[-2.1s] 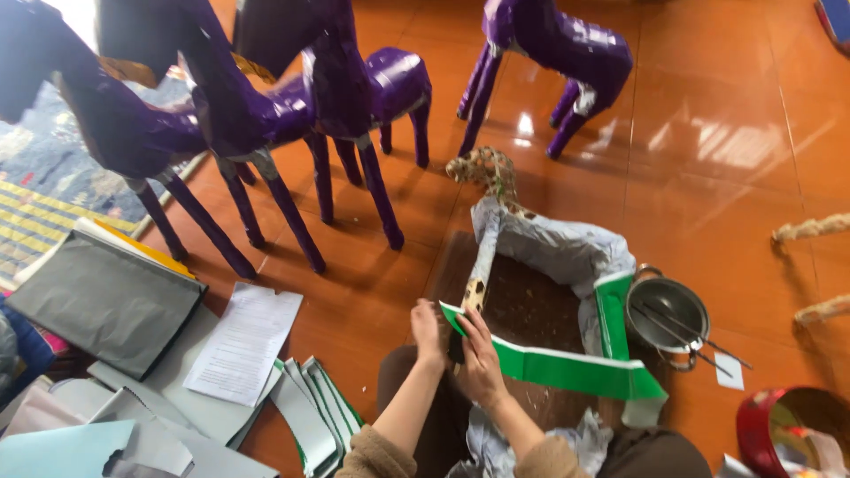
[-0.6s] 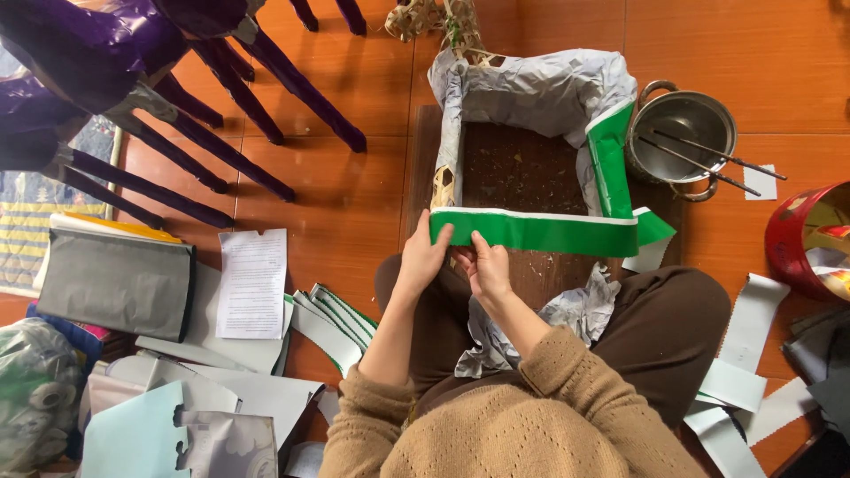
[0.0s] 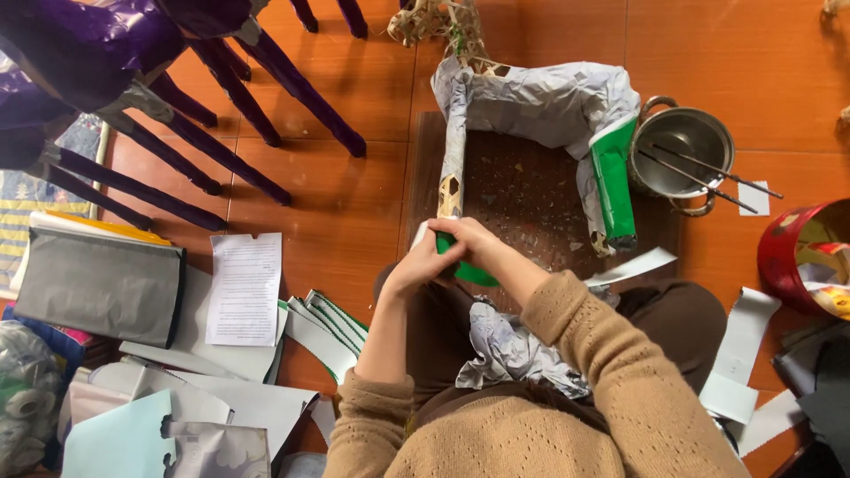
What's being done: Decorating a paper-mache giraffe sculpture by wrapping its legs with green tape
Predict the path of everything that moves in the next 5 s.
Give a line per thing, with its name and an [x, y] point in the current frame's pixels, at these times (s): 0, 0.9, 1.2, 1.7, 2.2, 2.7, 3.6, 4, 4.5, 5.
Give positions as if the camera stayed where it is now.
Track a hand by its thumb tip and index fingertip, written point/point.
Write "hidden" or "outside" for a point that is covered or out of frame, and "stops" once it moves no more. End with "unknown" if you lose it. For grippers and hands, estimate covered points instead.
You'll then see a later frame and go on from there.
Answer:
paper-mache giraffe with woven frame: [529, 113] [520, 110] [522, 107] [522, 109] [525, 107] [534, 108] [529, 96] [527, 93] [521, 101] [524, 102]
long green strip with white backing: [475, 271] [486, 139] [477, 219] [504, 216] [459, 221] [482, 167] [427, 205] [460, 105] [457, 189] [439, 209]
left hand: [470, 249]/[451, 225] [538, 209]/[557, 164] [470, 222]/[440, 205] [457, 231]/[438, 213] [447, 209]/[402, 175] [507, 186]/[523, 154] [464, 191]/[428, 155] [493, 125]/[498, 103] [464, 186]/[440, 165] [455, 157]/[419, 121]
right hand: [427, 225]/[435, 235] [451, 222]/[476, 221] [462, 218]/[461, 229] [435, 201]/[435, 215] [428, 197]/[433, 204] [454, 203]/[475, 203] [436, 160]/[431, 173] [447, 179]/[451, 169] [464, 187]/[461, 196] [441, 145]/[439, 158]

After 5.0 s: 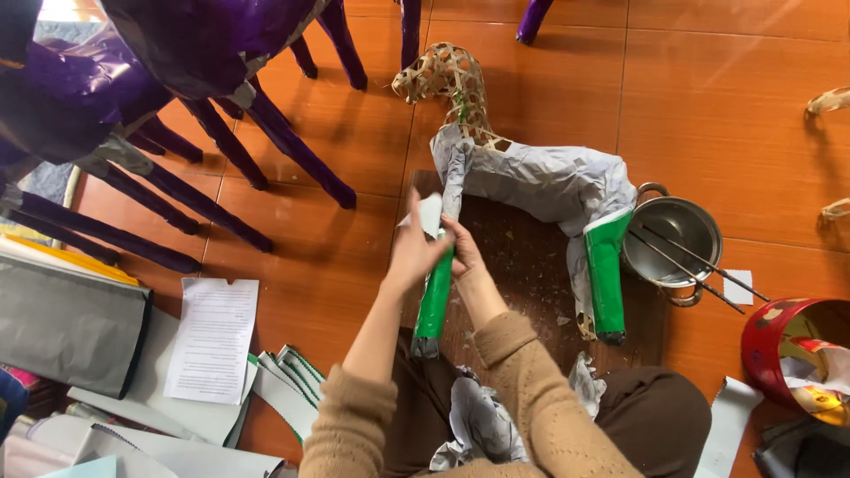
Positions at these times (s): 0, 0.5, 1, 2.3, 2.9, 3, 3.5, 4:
long green strip with white backing: [433, 279] [454, 249] [437, 277] [433, 280] [438, 272] stops
thin glue stick: [684, 271] [684, 271] [684, 271] hidden [638, 271] [594, 262] [463, 230] [482, 211]
left hand: [455, 237]/[419, 193] [484, 216]/[467, 169] [455, 242]/[440, 214] [462, 207]/[461, 187] [448, 196]/[456, 175] [441, 196]/[450, 176] [436, 218]/[436, 183] [437, 215]/[437, 176]
right hand: [439, 209]/[435, 220] [461, 223]/[470, 227] [467, 228]/[456, 238] [685, 284]/[686, 284] [642, 313]/[632, 293] [605, 294]/[593, 276] [497, 263]/[485, 247] [512, 245]/[504, 229]

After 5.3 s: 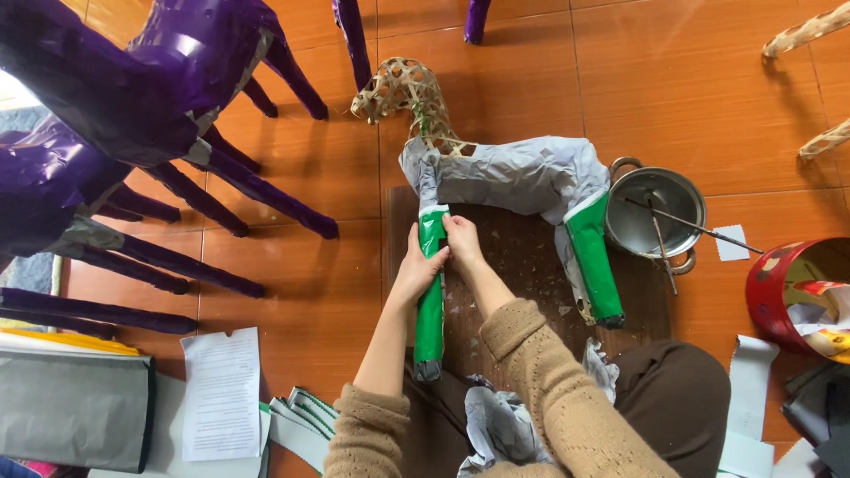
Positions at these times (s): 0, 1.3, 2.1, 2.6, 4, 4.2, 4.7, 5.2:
paper-mache giraffe with woven frame: [501, 181] [506, 181] [463, 184] [461, 233] [405, 222] stops
long green strip with white backing: [430, 285] [432, 282] [568, 357] [520, 344] [504, 353] hidden hidden hidden
black paper sheet: outside outside outside outside [615, 372] [593, 393] [531, 399] [491, 394]
left hand: [450, 250]/[415, 224] [405, 264]/[389, 251] [351, 387]/[399, 363] [497, 326]/[487, 319] [565, 420]/[556, 379] [557, 409]/[540, 374] [492, 402]/[479, 387] [460, 394]/[481, 393]
right hand: [442, 213]/[438, 223] [446, 223]/[430, 235] [609, 407]/[533, 328] [800, 457]/[802, 459] [668, 407]/[663, 404] [651, 414]/[645, 409] [582, 404]/[582, 387] [556, 436]/[560, 397]

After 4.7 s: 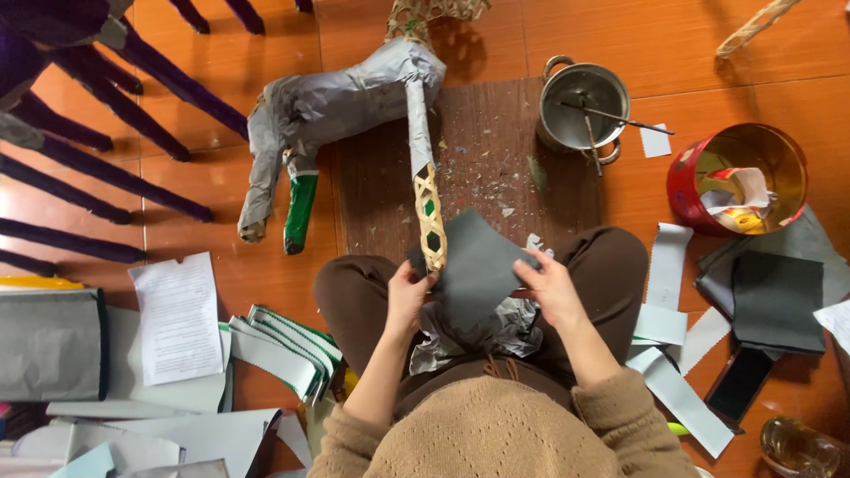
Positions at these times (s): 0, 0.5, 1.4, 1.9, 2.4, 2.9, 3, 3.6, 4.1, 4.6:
paper-mache giraffe with woven frame: [345, 109] [345, 109] [349, 105] [347, 106] [351, 109] [354, 113] [350, 112] [361, 108] [363, 101] [347, 104]
long green strip with white backing: hidden hidden hidden hidden hidden [450, 181] [453, 181] [459, 212] [444, 220] [441, 219]
black paper sheet: [475, 270] [440, 266] [437, 247] [449, 251] [453, 252] [432, 261] [428, 262] [415, 257] [405, 233] [407, 235]
glass mug of tea: [797, 446] [797, 446] [797, 446] [797, 446] [797, 446] [797, 446] [797, 446] [797, 446] [802, 456] [827, 446]
left hand: [439, 271]/[429, 262] [409, 264]/[429, 264] [437, 228]/[421, 224] [449, 222]/[431, 205] [452, 226]/[436, 208] [445, 224]/[437, 212] [447, 223]/[440, 217] [436, 236]/[433, 227] [419, 233]/[422, 225] [426, 223]/[421, 242]
right hand: [518, 262]/[519, 251] [489, 274]/[492, 239] [439, 222]/[443, 212] [467, 212]/[459, 211] [448, 243]/[459, 241] [448, 234]/[444, 215] [442, 234]/[441, 211] [700, 308]/[697, 300] [797, 454]/[802, 474] [792, 427]/[779, 437]

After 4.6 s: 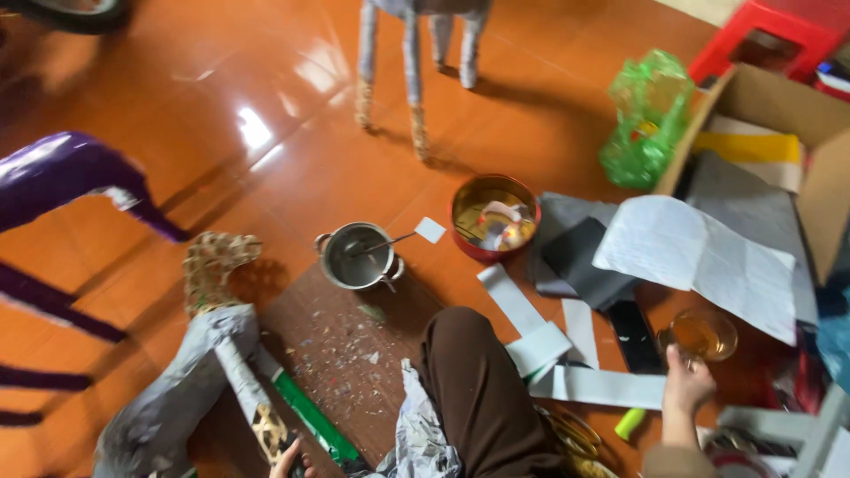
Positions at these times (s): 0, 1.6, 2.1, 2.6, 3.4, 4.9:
paper-mache giraffe with woven frame: [179, 392] [154, 409] [154, 409] [156, 405] [188, 372] [155, 410]
long green strip with white backing: [312, 418] [298, 427] [295, 427] [299, 427] [317, 405] [291, 429]
black paper sheet: [294, 458] outside outside outside [306, 473] outside
glass mug of tea: [703, 336] [405, 427] [413, 426] [422, 425] [635, 334] [660, 339]
long green strip with white backing: [578, 382] [578, 382] [578, 382] [578, 382] [578, 382] [535, 347]
left hand: [301, 434]/[307, 453] [297, 443]/[291, 451] [295, 449]/[283, 447] [299, 443]/[288, 452] [303, 435]/[304, 442] [300, 450]/[289, 446]
right hand: [673, 343]/[678, 356] [554, 405]/[562, 471] unknown

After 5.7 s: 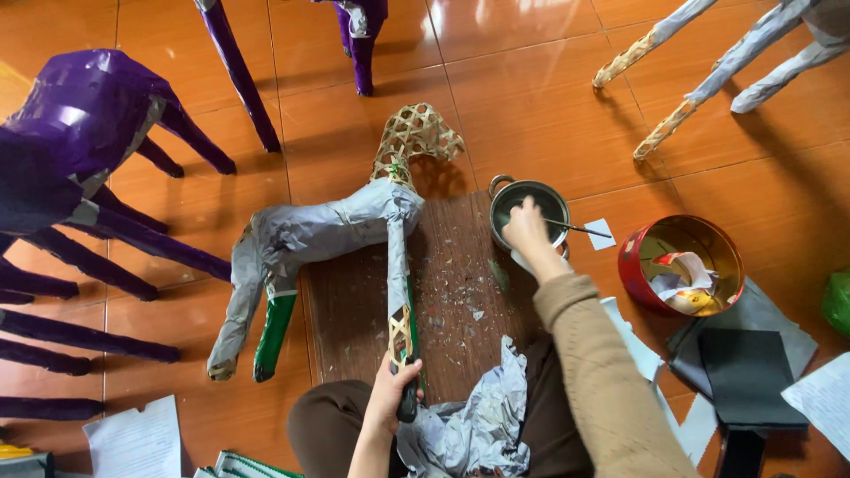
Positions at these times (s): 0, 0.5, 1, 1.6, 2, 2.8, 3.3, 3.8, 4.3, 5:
paper-mache giraffe with woven frame: [332, 228] [326, 232] [320, 248] [319, 256] [327, 240] [335, 241] [335, 239] [327, 243] [327, 244] [332, 247]
black paper sheet: [408, 396] [411, 390] [407, 400] hidden hidden hidden hidden [422, 404] [412, 402] [425, 407]
long green strip with white backing: [618, 325] [514, 284] [496, 366] [484, 366] [482, 356] [500, 349] [498, 339] [465, 352] [430, 331] [435, 329]
left hand: [420, 363]/[409, 361] [420, 352]/[407, 339] [371, 346]/[391, 338] [389, 379]/[388, 383] [385, 372]/[386, 378] [394, 376]/[389, 365] [433, 375]/[406, 354] [429, 380]/[407, 362] [336, 363]/[334, 360] [412, 398]/[401, 382]
right hand: [516, 225]/[518, 220] [492, 232]/[491, 224] [402, 402]/[385, 384] [404, 410]/[393, 378] [438, 377]/[433, 391] [442, 370]/[443, 382] [437, 372]/[438, 389] [391, 356]/[396, 349] [386, 362]/[392, 344] [390, 364]/[398, 345]

